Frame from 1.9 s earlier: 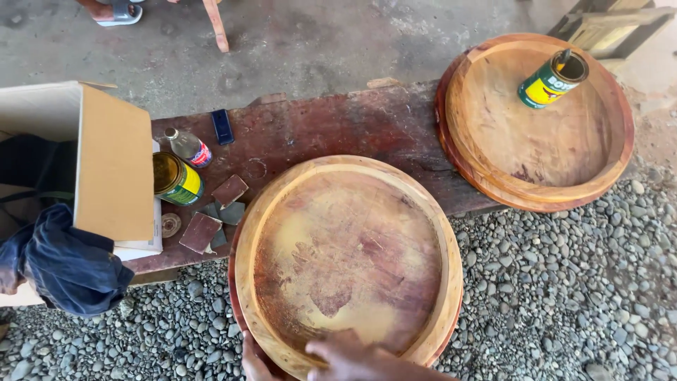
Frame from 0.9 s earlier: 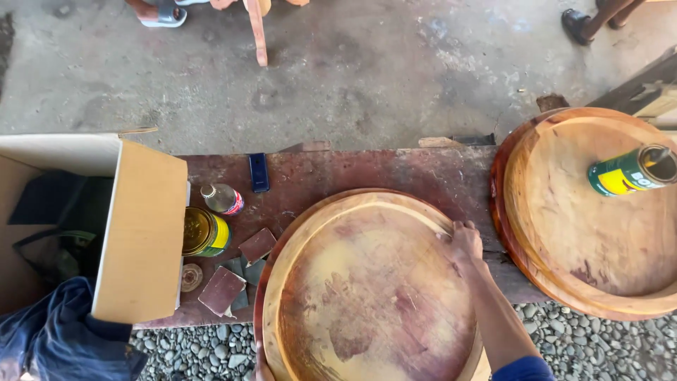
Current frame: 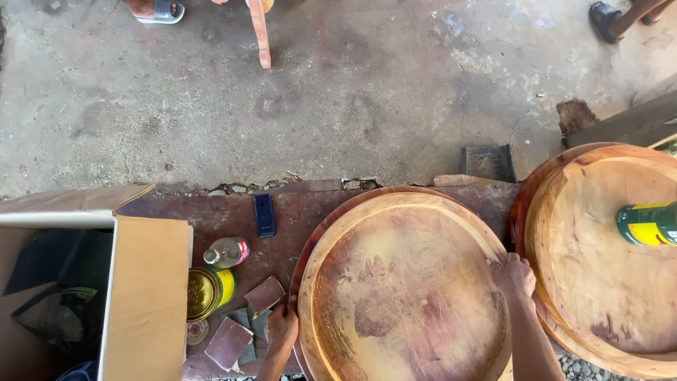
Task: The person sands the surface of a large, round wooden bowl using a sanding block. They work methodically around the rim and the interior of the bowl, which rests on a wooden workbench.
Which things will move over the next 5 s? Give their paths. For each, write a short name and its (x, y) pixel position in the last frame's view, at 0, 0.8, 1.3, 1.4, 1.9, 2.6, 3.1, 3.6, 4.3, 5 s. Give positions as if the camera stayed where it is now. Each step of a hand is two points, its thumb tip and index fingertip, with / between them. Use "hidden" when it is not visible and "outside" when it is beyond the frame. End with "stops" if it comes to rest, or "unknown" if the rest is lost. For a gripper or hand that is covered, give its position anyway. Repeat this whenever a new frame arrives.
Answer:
reddish-brown sanding block: (227, 343) (227, 343) (227, 343) (227, 343) (227, 343) (227, 343) (227, 343) (214, 336) outside (309, 345)
left hand: (293, 298)/(292, 310) (297, 295)/(293, 298) (322, 313)/(291, 296) (324, 314)/(293, 298) (361, 365)/(339, 338) outside/(363, 359) (270, 357)/(252, 338) (232, 341)/(208, 326) outside (328, 355)/(308, 334)
right hand: (487, 259)/(508, 255) (488, 257)/(509, 254) (486, 262)/(507, 253) (491, 274)/(514, 256) (476, 341)/(508, 329) (430, 371)/(442, 342) (440, 368)/(450, 339) (440, 368)/(452, 337) (433, 362)/(450, 335) (429, 364)/(449, 338)

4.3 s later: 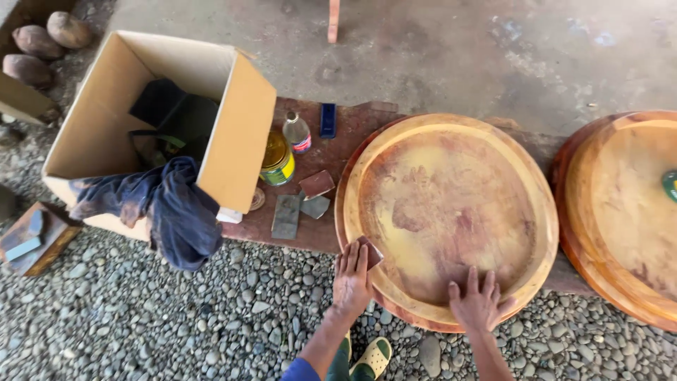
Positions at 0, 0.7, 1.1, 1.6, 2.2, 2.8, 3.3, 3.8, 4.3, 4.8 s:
reddish-brown sanding block: (366, 255) (353, 220) (349, 215) (347, 201) (353, 186) (352, 192) (365, 170) (380, 151) (388, 147) (405, 138)
left hand: (364, 267)/(360, 242) (367, 234)/(355, 210) (355, 225)/(350, 201) (356, 222)/(358, 197) (356, 195)/(356, 172) (351, 208)/(357, 182) (364, 181)/(375, 156) (379, 159)/(389, 140) (382, 160)/(396, 138) (403, 150)/(417, 129)
right hand: (455, 285)/(475, 264) (451, 285)/(475, 266) (448, 286)/(472, 265) (449, 285)/(471, 264) (451, 295)/(474, 275) (480, 284)/(519, 280) (503, 294)/(544, 293) stops

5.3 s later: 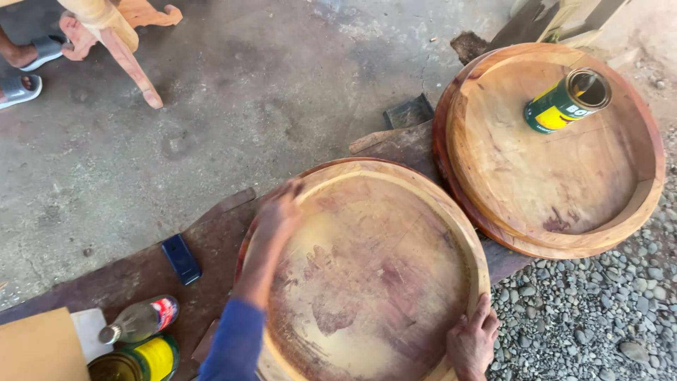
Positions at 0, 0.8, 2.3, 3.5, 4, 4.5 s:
reddish-brown sanding block: (286, 197) (272, 201) (249, 338) (271, 375) (265, 342) (258, 352)
left hand: (292, 197)/(298, 181) (277, 209)/(277, 190) (255, 331)/(246, 322) (290, 363)/(274, 350) (280, 334)/(271, 321) (273, 341)/(263, 332)
right hand: (460, 318)/(488, 296) (460, 319)/(490, 295) (443, 311)/(481, 285) (444, 312)/(465, 283) (436, 315)/(444, 296) (445, 329)/(446, 323)

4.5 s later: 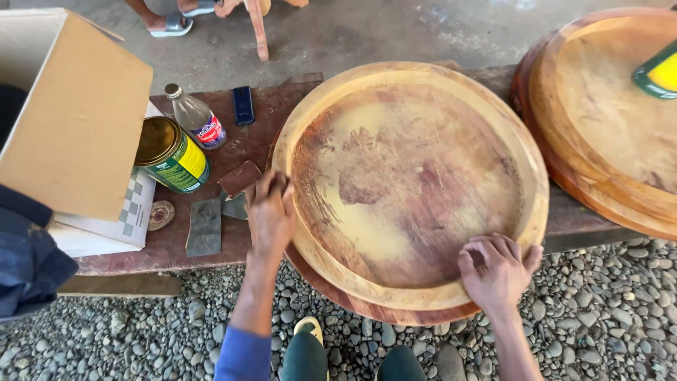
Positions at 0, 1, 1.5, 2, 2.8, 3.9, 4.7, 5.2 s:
reddish-brown sanding block: (274, 190) (315, 245) (368, 284) (384, 290) (287, 232) (362, 309) (314, 264) (316, 263)
left hand: (290, 185)/(285, 177) (329, 245)/(328, 235) (377, 286)/(386, 281) (390, 298)/(401, 295) (302, 234)/(310, 233) (362, 323)/(382, 317) (325, 256)/(318, 240) (315, 255)/(303, 232)
right hand: (467, 253)/(470, 250) (441, 268)/(439, 265) (441, 270)/(441, 261) (444, 274)/(444, 265) (443, 269)/(442, 266) (438, 268)/(439, 265) (421, 253)/(427, 247) (415, 267)/(418, 259)

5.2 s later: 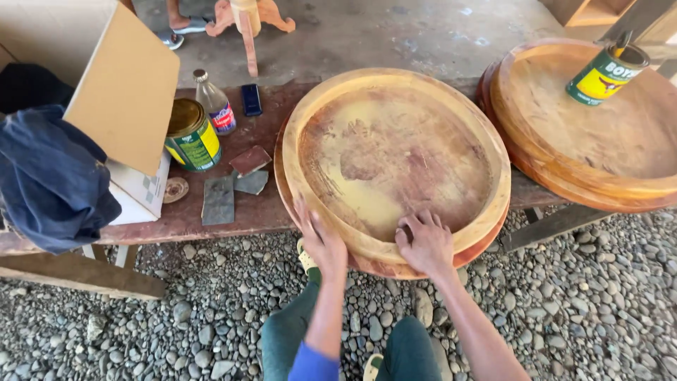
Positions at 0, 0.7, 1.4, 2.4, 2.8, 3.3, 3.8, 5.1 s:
reddish-brown sanding block: (314, 224) (315, 223) (292, 176) (295, 169) (291, 184) (304, 203) (317, 214) (294, 201)
left hand: (315, 214)/(303, 198) (320, 216)/(301, 203) (298, 168)/(284, 161) (305, 173)/(293, 161) (306, 183)/(303, 177) (325, 207)/(324, 202) (329, 219)/(324, 205) (307, 205)/(303, 195)
right hand: (402, 232)/(403, 226) (400, 235)/(403, 229) (399, 237)/(403, 229) (398, 235)/(403, 229) (399, 233)/(404, 227) (400, 234)/(405, 234) (404, 236)/(408, 237) (401, 238)/(407, 241)

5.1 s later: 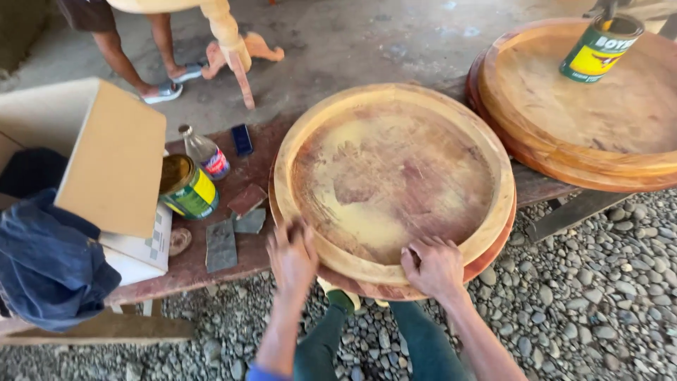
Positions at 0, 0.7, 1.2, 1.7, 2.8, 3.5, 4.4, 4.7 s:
reddish-brown sanding block: (294, 234) (273, 170) (276, 165) (278, 173) (286, 208) (280, 214) (295, 219) (263, 214)
left hand: (307, 235)/(303, 226) (281, 165)/(280, 161) (285, 169)/(283, 160) (288, 173)/(287, 164) (295, 210)/(296, 203) (286, 211)/(286, 198) (268, 190)/(272, 175) (259, 157)/(250, 154)
right hand: (406, 255)/(413, 257) (403, 251)/(410, 253) (400, 253)/(408, 255) (402, 251)/(410, 254) (404, 254)/(410, 256) (404, 252)/(409, 252) (305, 248)/(303, 209) (277, 245)/(270, 211)

